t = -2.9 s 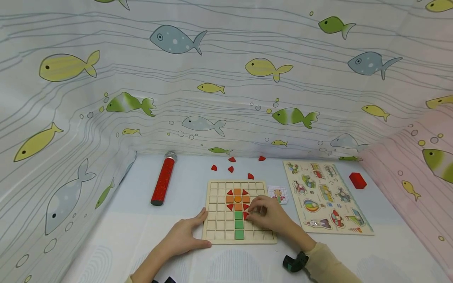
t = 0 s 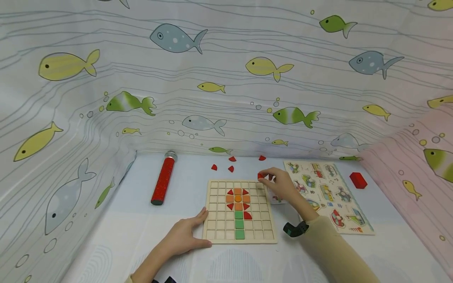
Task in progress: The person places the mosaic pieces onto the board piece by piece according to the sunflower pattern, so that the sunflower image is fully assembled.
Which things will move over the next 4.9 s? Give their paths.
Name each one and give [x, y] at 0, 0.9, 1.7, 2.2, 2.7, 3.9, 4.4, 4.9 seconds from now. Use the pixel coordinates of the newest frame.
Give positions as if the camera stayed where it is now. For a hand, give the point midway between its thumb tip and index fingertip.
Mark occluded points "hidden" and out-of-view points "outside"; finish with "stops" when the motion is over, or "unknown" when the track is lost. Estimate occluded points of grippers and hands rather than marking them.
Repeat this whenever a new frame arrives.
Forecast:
red quarter-circle mosaic piece: [260, 176] [257, 213] stops
right hand: [255, 178] [251, 216] [251, 216] [249, 216] [242, 218] stops

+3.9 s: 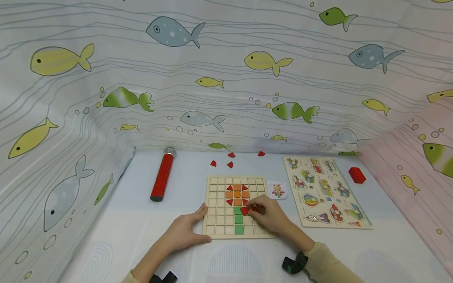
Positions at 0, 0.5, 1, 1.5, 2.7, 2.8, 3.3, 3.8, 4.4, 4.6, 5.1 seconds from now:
right hand: [243, 211] [240, 214] [242, 212] [244, 215] [247, 211] [248, 212] [247, 207] [259, 166] [258, 155] stops

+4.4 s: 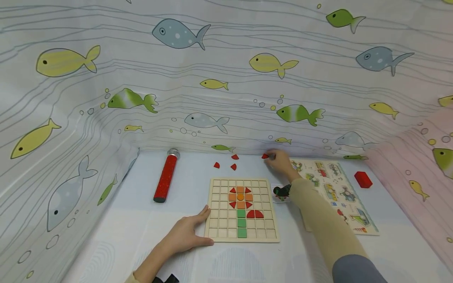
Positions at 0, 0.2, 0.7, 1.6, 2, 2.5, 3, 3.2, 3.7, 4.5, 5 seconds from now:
red quarter-circle mosaic piece: [265, 156] [265, 157] [262, 159] [261, 162] [258, 168] [257, 206] [253, 223] stops
right hand: [262, 158] [260, 158] [260, 160] [257, 162] [255, 168] [253, 205] [249, 223] [249, 223] [249, 225] [247, 219] [248, 215]

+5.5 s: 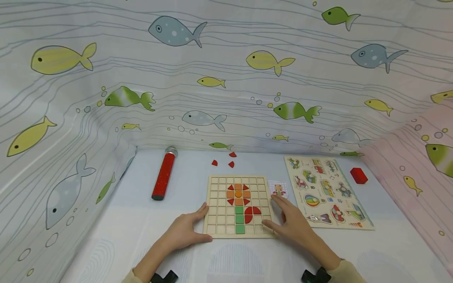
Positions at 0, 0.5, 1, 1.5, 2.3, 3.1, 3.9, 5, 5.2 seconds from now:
red quarter-circle mosaic piece: [214, 163] [214, 163] [214, 163] [214, 163] [215, 163] [215, 168] [214, 166] [224, 195] [227, 204]
left hand: [206, 223] [206, 223] [203, 209] [202, 167] [210, 160] [211, 168] [210, 168] [221, 198] [223, 207]
right hand: [263, 209] [262, 221] stops

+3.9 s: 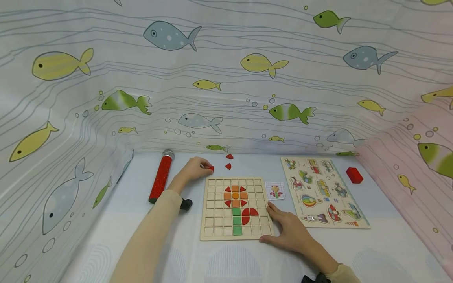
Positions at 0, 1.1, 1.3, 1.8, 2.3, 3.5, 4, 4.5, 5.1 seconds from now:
red quarter-circle mosaic piece: [211, 168] [221, 196] [224, 205] [227, 211] stops
left hand: [208, 170] [218, 199] [220, 208] [224, 214] [226, 214] [221, 174] [222, 165] stops

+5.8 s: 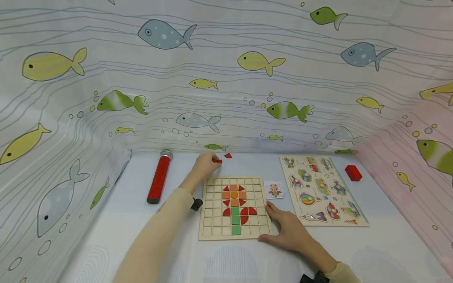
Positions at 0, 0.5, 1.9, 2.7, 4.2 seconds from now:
red quarter-circle mosaic piece: [219, 161] [217, 188] [215, 211] [220, 209] hidden
left hand: [216, 163] [214, 190] [214, 211] [224, 214] [225, 209]

